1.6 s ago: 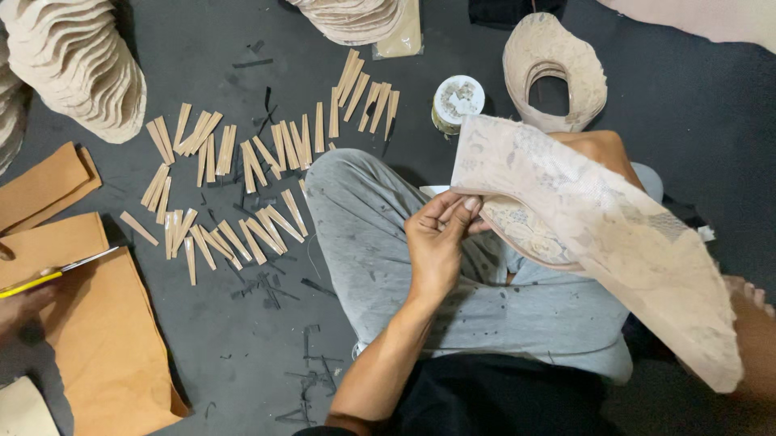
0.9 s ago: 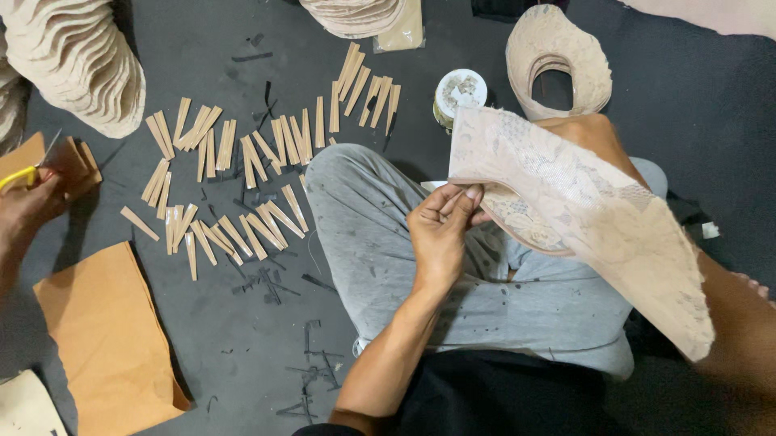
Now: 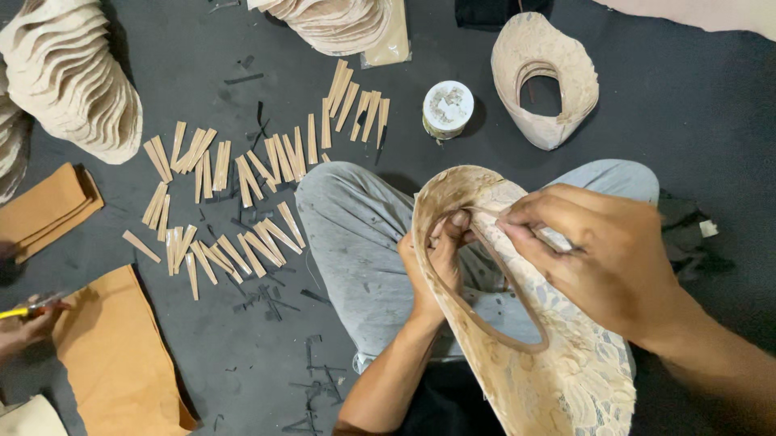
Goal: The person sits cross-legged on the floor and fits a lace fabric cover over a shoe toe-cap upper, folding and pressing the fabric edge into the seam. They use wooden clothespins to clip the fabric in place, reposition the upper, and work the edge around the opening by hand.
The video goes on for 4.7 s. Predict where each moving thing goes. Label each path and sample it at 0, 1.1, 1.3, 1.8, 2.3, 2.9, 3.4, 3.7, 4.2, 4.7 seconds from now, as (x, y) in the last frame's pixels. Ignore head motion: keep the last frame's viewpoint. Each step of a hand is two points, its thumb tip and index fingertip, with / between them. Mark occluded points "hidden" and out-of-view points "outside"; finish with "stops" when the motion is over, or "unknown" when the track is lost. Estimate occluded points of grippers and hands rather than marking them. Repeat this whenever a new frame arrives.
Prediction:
beige lace shoe upper: (540, 327) (522, 341) (529, 336) (517, 329) (521, 321) (526, 332) (542, 327) (538, 330) (542, 335) (538, 320)
left hand: (453, 215)/(462, 207) (463, 215)/(461, 201) (464, 213)/(465, 204) (467, 215)/(465, 206) (466, 211)/(465, 204) (470, 216)/(462, 202) (479, 215)/(476, 207) (477, 217)/(472, 208) (480, 217)/(475, 204) (472, 221)/(479, 220)
right hand: (508, 229)/(515, 220) (491, 211)/(494, 196) (490, 212)/(494, 197) (502, 217)/(489, 159) (504, 201)/(495, 159) (502, 210)/(495, 169) (501, 211)/(488, 163) (494, 216)/(492, 135) (500, 203)/(485, 130) (494, 204)/(479, 124)

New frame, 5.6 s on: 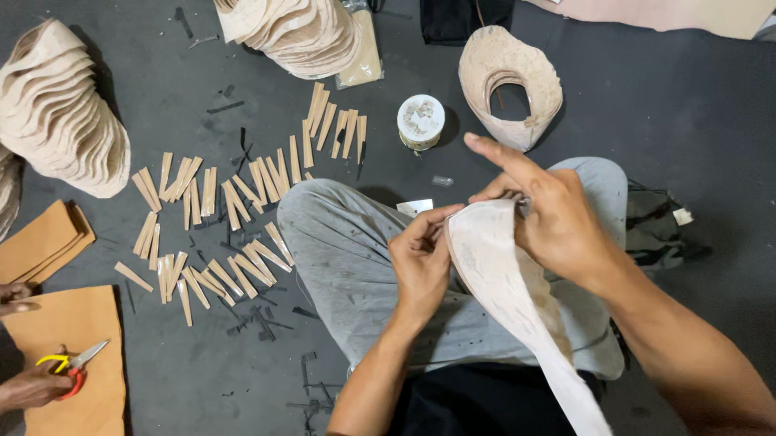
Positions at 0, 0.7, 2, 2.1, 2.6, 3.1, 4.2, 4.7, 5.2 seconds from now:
beige lace shoe upper: (512, 285) (495, 230) (482, 213) (480, 216) (505, 306) (504, 298) (487, 339) (501, 349) (484, 336)
left hand: (455, 223)/(461, 208) (464, 217)/(467, 205) (452, 219)/(457, 221) (450, 218)/(457, 218) (449, 230)/(438, 206) (453, 228)/(433, 202) (457, 249)/(439, 214) (447, 249)/(445, 220) (448, 252)/(457, 232)
right hand: (483, 215)/(475, 133) (558, 187)/(576, 103) (527, 215)/(560, 134) (526, 207)/(583, 128) (483, 206)/(481, 122) (456, 215)/(440, 162) (466, 244)/(470, 145) (488, 280)/(474, 199) (494, 215)/(485, 141)

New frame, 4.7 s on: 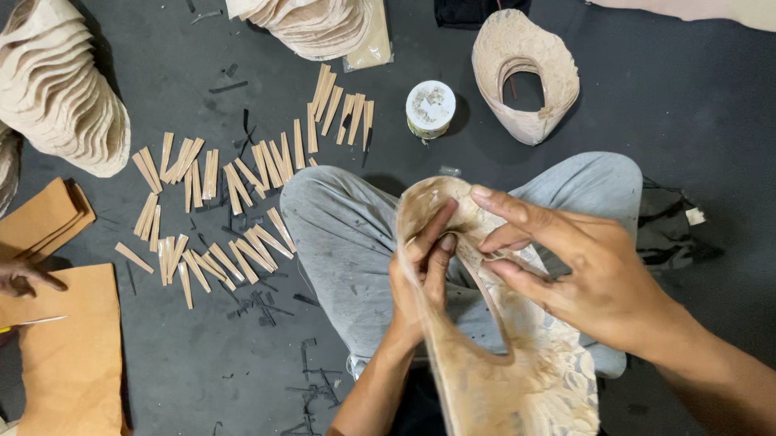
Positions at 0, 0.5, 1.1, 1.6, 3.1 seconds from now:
beige lace shoe upper: (503, 345) (486, 331) (468, 351) (496, 282) (500, 314)
left hand: (452, 242)/(451, 213) (453, 245)/(463, 225) (464, 242)/(473, 237) (474, 235)/(479, 228) (449, 221)/(434, 199)
right hand: (494, 276)/(483, 194) (503, 210)/(498, 133) (488, 228)/(478, 153) (513, 231)/(499, 185) (478, 230)/(484, 208)

